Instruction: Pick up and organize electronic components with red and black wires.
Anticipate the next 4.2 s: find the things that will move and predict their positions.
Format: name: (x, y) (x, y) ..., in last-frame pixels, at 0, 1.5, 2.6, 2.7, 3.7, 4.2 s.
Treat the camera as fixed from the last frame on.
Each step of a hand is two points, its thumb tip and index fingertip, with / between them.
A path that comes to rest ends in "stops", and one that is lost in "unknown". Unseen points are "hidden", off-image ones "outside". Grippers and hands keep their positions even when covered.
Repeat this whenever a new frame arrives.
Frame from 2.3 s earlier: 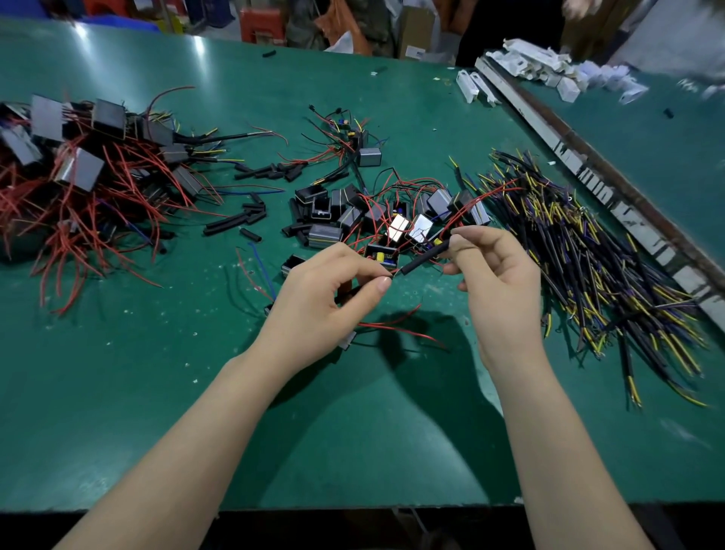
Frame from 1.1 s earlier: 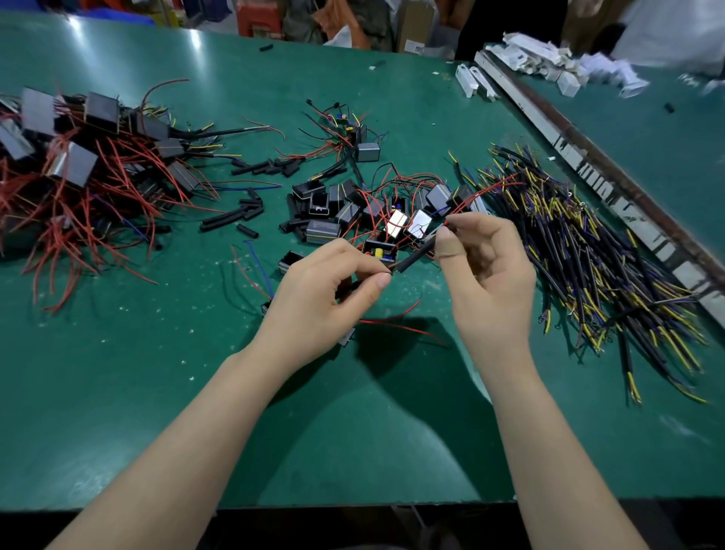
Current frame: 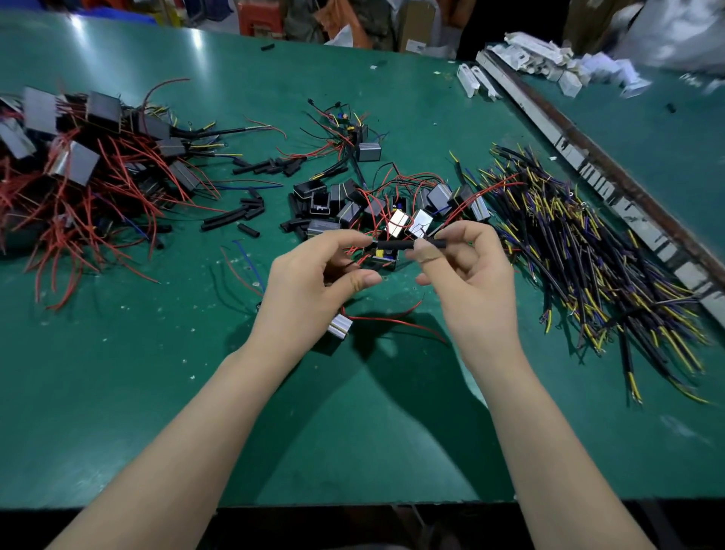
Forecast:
black sleeve tube: (402, 244) (400, 256) stops
grey module with red and black wires: (339, 325) (346, 331) (355, 319) (358, 315) (370, 327) (363, 325)
left hand: (378, 272)/(370, 241) (387, 269)/(388, 251) (368, 264)/(369, 269) (373, 267)/(366, 274) (376, 277)/(391, 296) (376, 270)/(382, 281)
right hand: (418, 242)/(438, 237) (424, 242)/(437, 233) (418, 244)/(434, 239) (422, 243)/(439, 235) (388, 264)/(419, 226) (422, 240)/(411, 240)

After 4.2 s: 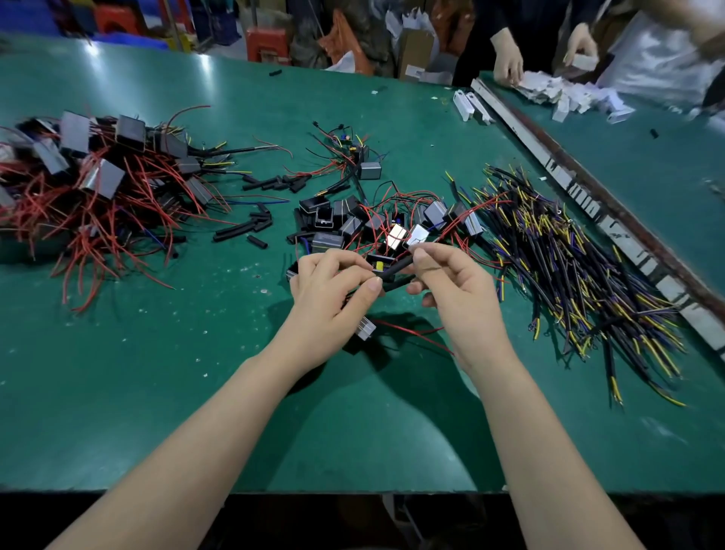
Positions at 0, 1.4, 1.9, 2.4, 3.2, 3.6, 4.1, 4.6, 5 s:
black sleeve tube: (398, 266) (350, 282) (357, 296) (365, 298) (380, 303) (379, 303) (375, 302) (357, 298) (359, 297)
grey module with red and black wires: (364, 329) (361, 350) (363, 353) (368, 350) hidden hidden hidden hidden hidden
black cable with yellow and purple wires: hidden hidden hidden hidden hidden (595, 344) (536, 268) (507, 242) (498, 262)
left hand: (376, 277)/(382, 288) (374, 275)/(378, 282) (383, 283)/(390, 291) (396, 287)/(402, 295) (400, 294)/(404, 297) (399, 296)/(401, 297) (397, 291)/(398, 294) (378, 283)/(382, 287) (379, 284)/(383, 286)
right hand: (418, 251)/(408, 251) (436, 257)/(431, 249) (384, 261)/(380, 266) (401, 261)/(396, 263) (589, 343)/(632, 328) (584, 346)/(630, 333) (524, 262)/(520, 249) (507, 223)/(477, 245) (500, 243)/(469, 264)

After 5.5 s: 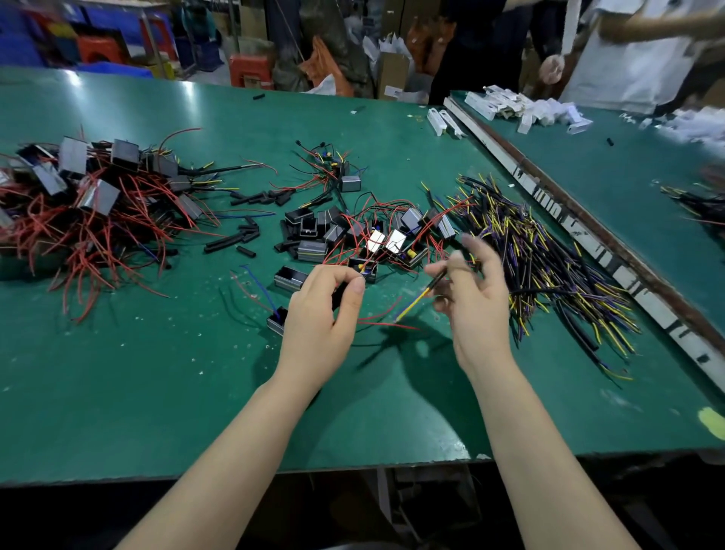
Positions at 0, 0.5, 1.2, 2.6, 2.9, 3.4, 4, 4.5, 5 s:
black cable with yellow and purple wires: (444, 276) (471, 267) (454, 267) (466, 262) (458, 262) (451, 260) (446, 258) (437, 256) (429, 254)
left hand: (358, 281)/(361, 282) (363, 284)/(374, 277) (373, 292)/(370, 290) (366, 281)/(377, 274) (377, 280)/(378, 276) (376, 285)/(379, 274) (376, 283)/(384, 269) (375, 285)/(383, 277) (378, 284)/(386, 275)
right hand: (454, 252)/(463, 234) (470, 244)/(428, 265) (398, 280)/(400, 275) (391, 283)/(388, 287) (385, 286)/(380, 289) (391, 280)/(384, 289) (389, 282)/(385, 292) (385, 286)/(381, 297) (386, 288)/(383, 301)

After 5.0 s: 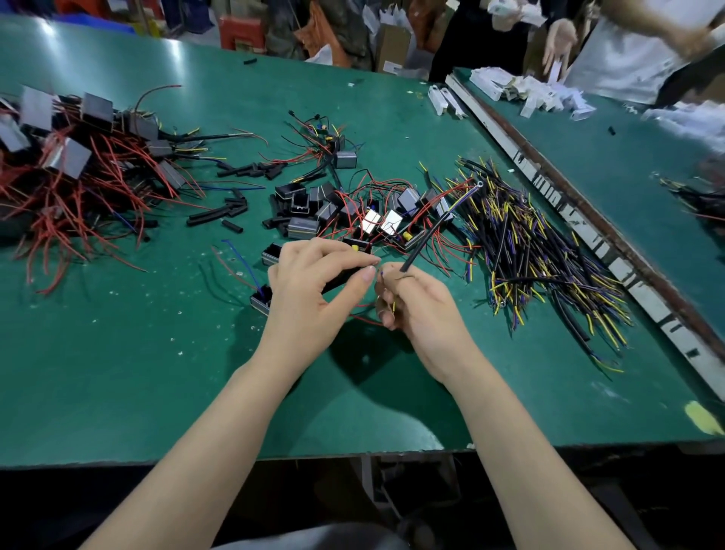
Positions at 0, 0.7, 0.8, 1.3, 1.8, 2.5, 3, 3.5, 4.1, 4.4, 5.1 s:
black sleeve tube: (341, 278) (347, 301) (340, 299) (340, 281) (349, 279) (337, 292) (337, 282) (326, 284) (333, 291) hidden hidden
grey module with blue and brown wires: (262, 301) (248, 311) (248, 307) (254, 328) (249, 325) (257, 318) (255, 325) (245, 320) (275, 333) (285, 341) hidden
black cable with yellow and purple wires: (427, 236) (409, 233) (429, 208) (414, 233) (354, 216) (420, 209) (393, 230) (421, 211) (422, 207) (419, 209) (417, 221)
left hand: (371, 266)/(381, 256) (387, 301)/(382, 308) (385, 297)/(389, 301) (364, 257)/(368, 257) (373, 264)/(371, 270) (377, 274)/(383, 267) (364, 257)/(364, 256) (361, 266)/(376, 264) (366, 259)/(370, 275) (373, 261)/(363, 274) (370, 252)/(367, 258)
right hand: (379, 271)/(377, 284) (387, 280)/(389, 278) (391, 279)/(389, 285) (370, 268)/(366, 281) (382, 272)/(389, 276) (381, 265)/(386, 290) (371, 271)/(367, 290) (378, 270)/(372, 284) (378, 266)/(367, 276) (378, 267)/(383, 292) (388, 270)/(379, 290)

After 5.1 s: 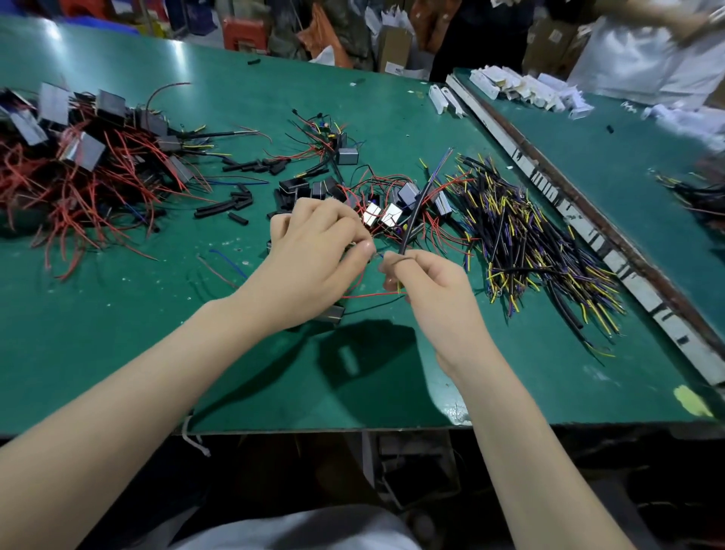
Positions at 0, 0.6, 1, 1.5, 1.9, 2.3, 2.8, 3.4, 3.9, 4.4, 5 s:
black sleeve tube: hidden hidden hidden (349, 259) (336, 266) (341, 268) (347, 271) (347, 266) (342, 275) (337, 284) hidden
grey module with blue and brown wires: hidden hidden (264, 300) (258, 302) (253, 307) (255, 307) (257, 305) (260, 304) (260, 311) (257, 311) (245, 312)
black cable with yellow and purple wires: (416, 210) (422, 208) (433, 196) (438, 268) (443, 247) (462, 245) (475, 262) (480, 284) (426, 287) (421, 295) (450, 304)
left hand: (371, 238)/(368, 246) (378, 237)/(370, 246) (372, 235)/(376, 256) (377, 245)/(371, 268) (364, 245)/(377, 236) (372, 258)/(380, 244) (378, 269)/(385, 248) (381, 256)/(385, 245) (371, 269)/(377, 245) (370, 264)/(376, 259) (364, 267)/(364, 262)
right hand: (388, 258)/(379, 276) (386, 253)/(382, 279) (388, 246)/(382, 271) (409, 250)/(410, 253) (397, 262)/(414, 254) (401, 253)/(421, 251) (408, 253)/(424, 256) (392, 264)/(394, 257) (390, 263)/(386, 264) (383, 263)/(376, 268) (375, 264)/(370, 275)

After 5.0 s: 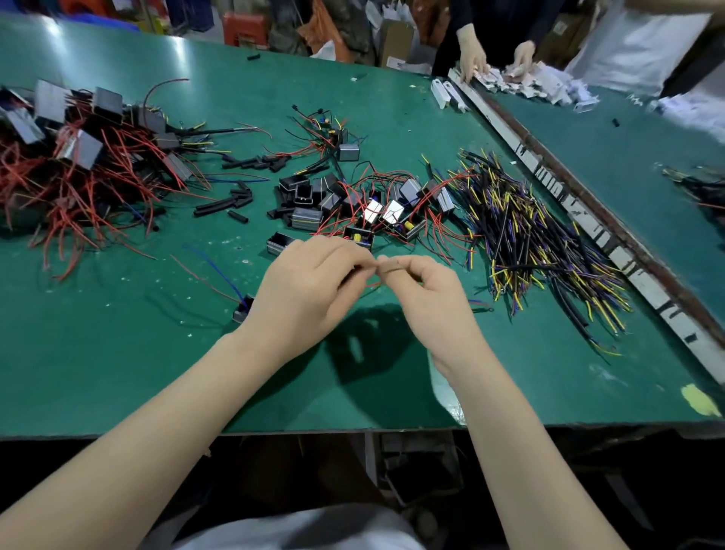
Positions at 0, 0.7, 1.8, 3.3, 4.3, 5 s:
black sleeve tube: hidden hidden (341, 290) (334, 276) (336, 275) hidden
grey module with blue and brown wires: (244, 311) (250, 325) (243, 313) (240, 306) (235, 306) (234, 307)
black cable with yellow and purple wires: (453, 302) (477, 280) (448, 295) (411, 286) (434, 310) (430, 277)
left hand: (365, 264)/(365, 260) (363, 253)/(364, 252) (363, 286)/(364, 261) (362, 265)/(365, 276) (356, 270)/(351, 277) (359, 255)/(351, 265)
right hand: (377, 261)/(371, 272) (381, 262)/(380, 257) (382, 276)/(374, 273) (372, 276)/(368, 270) (367, 266)/(362, 280) (377, 268)/(377, 275)

